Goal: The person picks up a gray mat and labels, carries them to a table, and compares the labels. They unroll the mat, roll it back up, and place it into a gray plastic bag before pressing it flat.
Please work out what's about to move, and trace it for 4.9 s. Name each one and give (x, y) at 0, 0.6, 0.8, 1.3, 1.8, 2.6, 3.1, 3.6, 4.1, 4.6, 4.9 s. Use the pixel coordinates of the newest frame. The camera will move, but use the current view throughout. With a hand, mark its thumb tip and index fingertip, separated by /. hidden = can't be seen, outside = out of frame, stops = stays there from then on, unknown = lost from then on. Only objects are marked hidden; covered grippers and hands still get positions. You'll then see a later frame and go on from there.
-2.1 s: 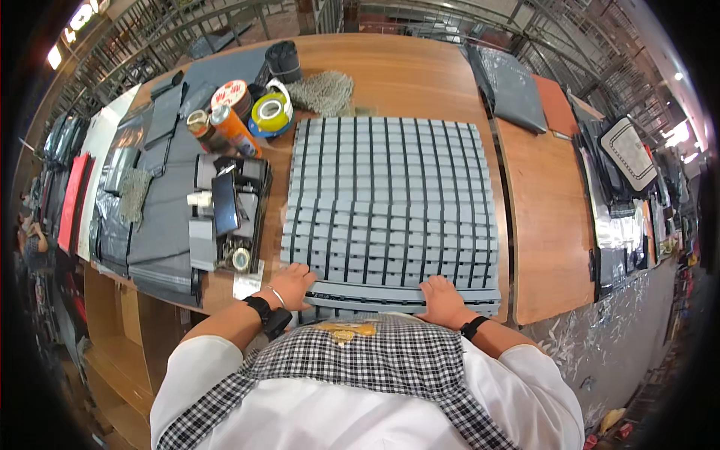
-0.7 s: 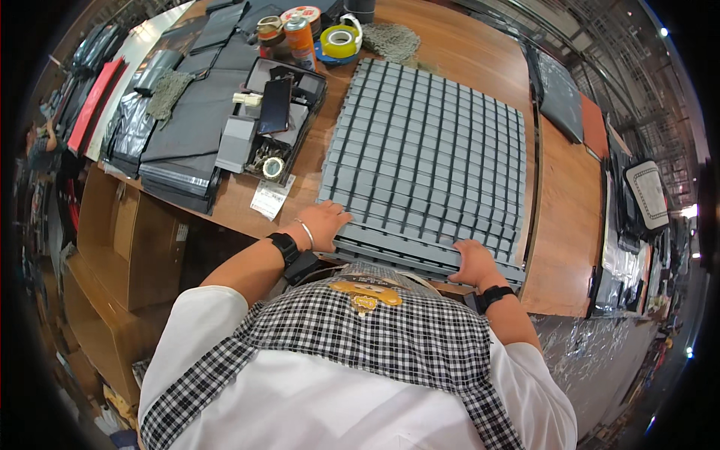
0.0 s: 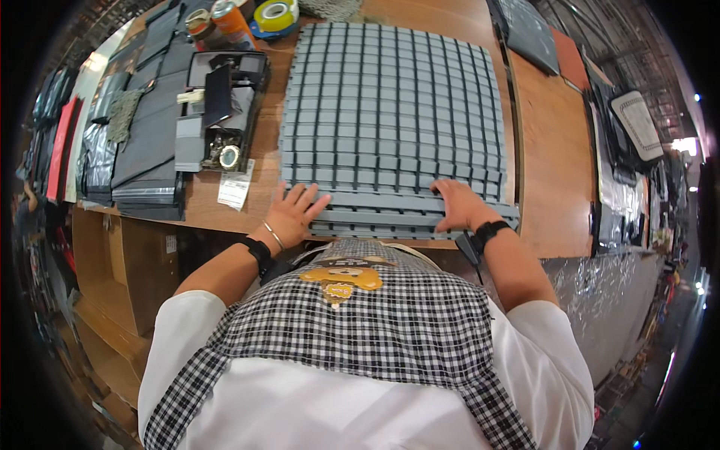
gray slatted mat: (391, 146) (391, 154) (389, 153) (395, 150) (402, 130) (395, 170) (390, 163) (391, 149) (390, 156) (385, 183) (384, 171)
left hand: (312, 233)/(329, 197) (310, 228)/(328, 191) (310, 229)/(326, 192) (309, 217)/(327, 175) (313, 172)/(332, 139) (303, 233)/(322, 196) (310, 194)/(307, 167) (305, 185)/(323, 142) (298, 189)/(317, 150) (295, 176)/(294, 129) (304, 186)/(314, 138)
right hand: (441, 225)/(436, 189) (442, 228)/(436, 189) (442, 228)/(436, 190) (444, 221)/(443, 186) (453, 193)/(452, 155) (446, 246)/(444, 213) (446, 206)/(455, 189) (435, 196)/(444, 163) (451, 200)/(445, 164) (450, 206)/(459, 170) (438, 200)/(438, 153)

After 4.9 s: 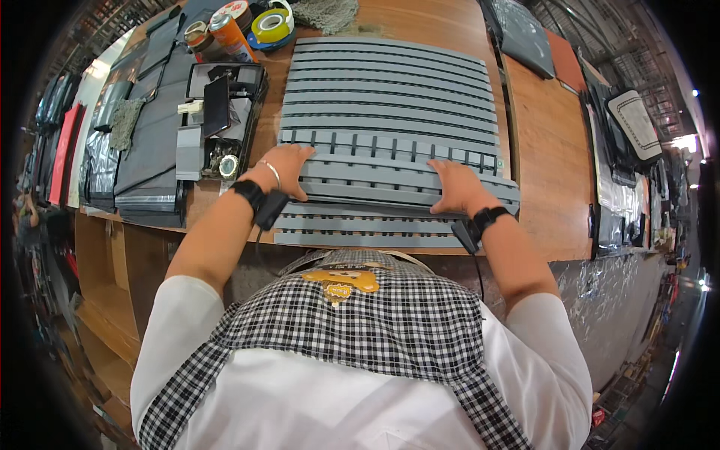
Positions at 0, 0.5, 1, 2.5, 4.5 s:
gray slatted mat: (380, 180) (371, 215) (368, 212) (482, 206) (498, 260)
gray slatted mat: (388, 103) (388, 103) (388, 103) (391, 158) (470, 76)
left hand: (303, 196)/(312, 149) (293, 231)/(305, 189) (300, 226)/(296, 184) (318, 247)/(332, 209) unknown
right hand: (435, 207)/(433, 160) (434, 238)/(424, 191) (427, 228)/(420, 189) (510, 279)/(491, 266) (474, 336)/(464, 320)

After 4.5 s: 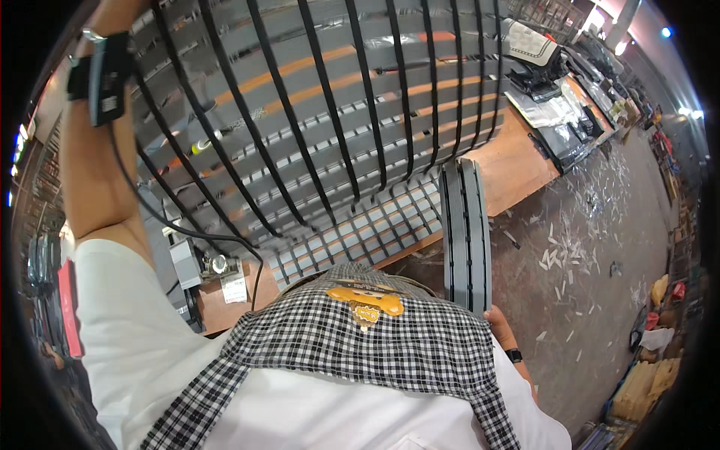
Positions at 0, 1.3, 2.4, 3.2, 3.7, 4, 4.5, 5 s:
gray slatted mat: (466, 236) (425, 214) (330, 250) (345, 210) hidden hidden hidden hidden
gray slatted mat: (326, 107) (321, 177) (316, 192) (320, 173) (324, 184) (326, 184) (345, 228) (341, 230)
left hand: outside (349, 258)/(351, 246) (337, 295)/(336, 286) (303, 227)/(302, 209) (223, 215)/(207, 225) (220, 215)/(223, 227) (240, 282)/(245, 297) (247, 268)/(245, 266)
right hand: (484, 314)/(470, 306) (498, 266)/(488, 255) (381, 232)/(358, 208) (426, 208)/(420, 178) (424, 154)/(432, 150) (424, 154)/(428, 154) (446, 199)/(447, 197) (436, 192)/(439, 190)

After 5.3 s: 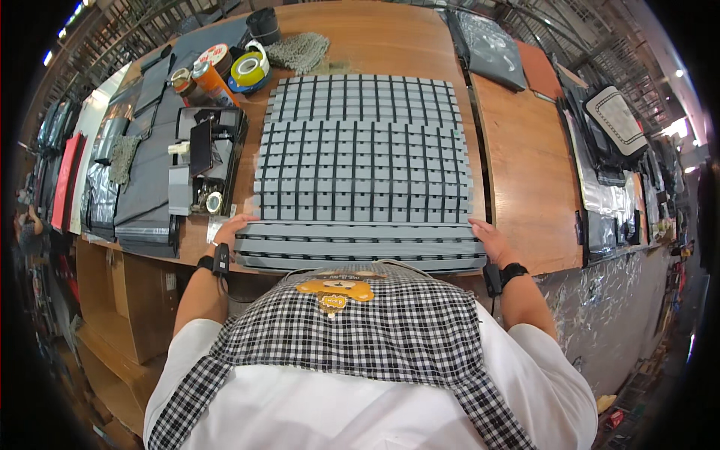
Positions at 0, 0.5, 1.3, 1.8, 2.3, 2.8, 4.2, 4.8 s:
gray slatted mat: (360, 214) (362, 219) (359, 236) (367, 223) (361, 196) (365, 228) (369, 213) (366, 207)
gray slatted mat: (362, 100) (362, 100) (362, 100) (362, 100) (362, 100) (362, 100) (369, 144) (373, 137)
left hand: (246, 220)/(257, 218) (246, 218)/(254, 220) (245, 229)/(252, 237) (244, 221)/(253, 222) (249, 200)/(253, 205) (256, 226)/(257, 227) (250, 205)/(254, 210) (255, 226)/(240, 203)
right hand: (473, 228)/(469, 225) (482, 222)/(469, 223) (479, 229)/(463, 243) (466, 248)/(472, 239) (476, 212)/(469, 210) (489, 234)/(481, 229) (487, 203)/(483, 216) (477, 227)/(483, 211)

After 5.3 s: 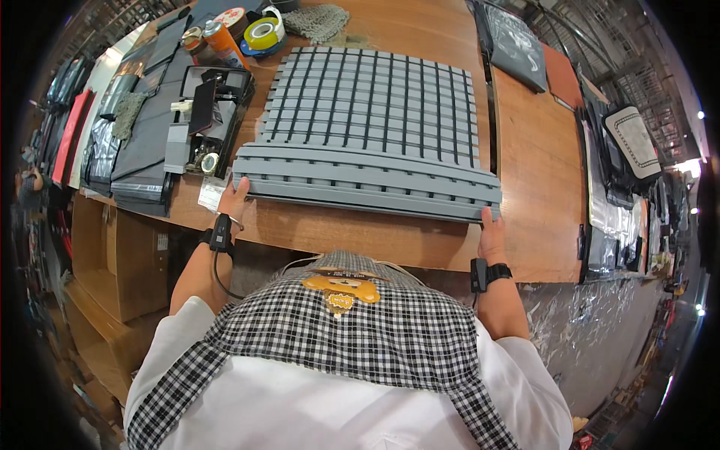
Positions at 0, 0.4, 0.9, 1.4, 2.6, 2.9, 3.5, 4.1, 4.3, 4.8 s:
gray slatted mat: (374, 118) (359, 182) (362, 174) (367, 169) (361, 206) (355, 208) (348, 223) (351, 232) (357, 229) (369, 222)
left hand: (244, 178)/(248, 175) (238, 225)/(238, 227) (261, 156)/(245, 174) (248, 158)/(255, 159) (239, 187)/(247, 183) (235, 179)/(250, 179) (240, 176)/(254, 184) (249, 192)/(254, 201) (246, 189)/(251, 197) (264, 144)/(256, 149)
right hand: (484, 209)/(484, 203) (484, 254)/(486, 247) (482, 183)/(485, 195) (484, 181)/(487, 188) (481, 220)/(475, 218) (494, 214)/(473, 215) (485, 223)/(480, 216) (492, 234)/(481, 236) (492, 235)/(479, 238) (490, 172)/(487, 180)

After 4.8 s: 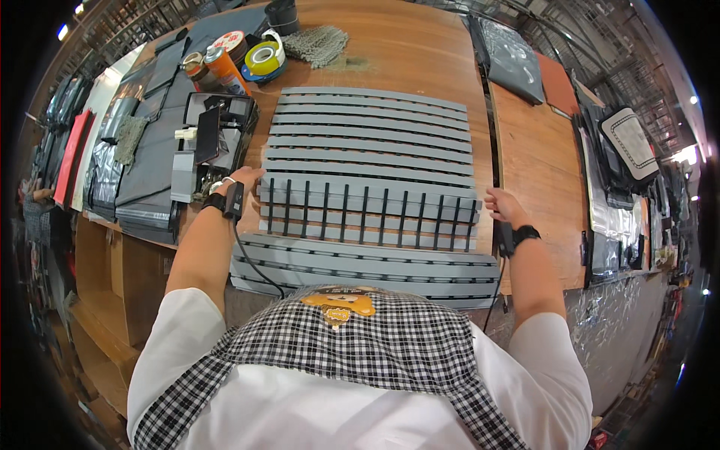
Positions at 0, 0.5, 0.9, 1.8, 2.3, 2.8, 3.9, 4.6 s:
gray slatted mat: (369, 141) (368, 141) (359, 134) (394, 129) (388, 126) (391, 156) (393, 126) (362, 143)
left hand: (262, 173)/(255, 177) (276, 157)/(266, 162) (246, 101)/(245, 104) (291, 159)/(280, 141) (294, 132)/(282, 130) (280, 162)/(279, 167) (253, 173)/(254, 161) (252, 184)/(247, 190)
right hand: (487, 188)/(485, 196) (474, 166)/(475, 175) (493, 118)/(488, 121) (492, 185)/(494, 186) (484, 164)/(491, 167) (491, 200)/(488, 204) (512, 227)/(508, 224) (469, 200)/(478, 204)

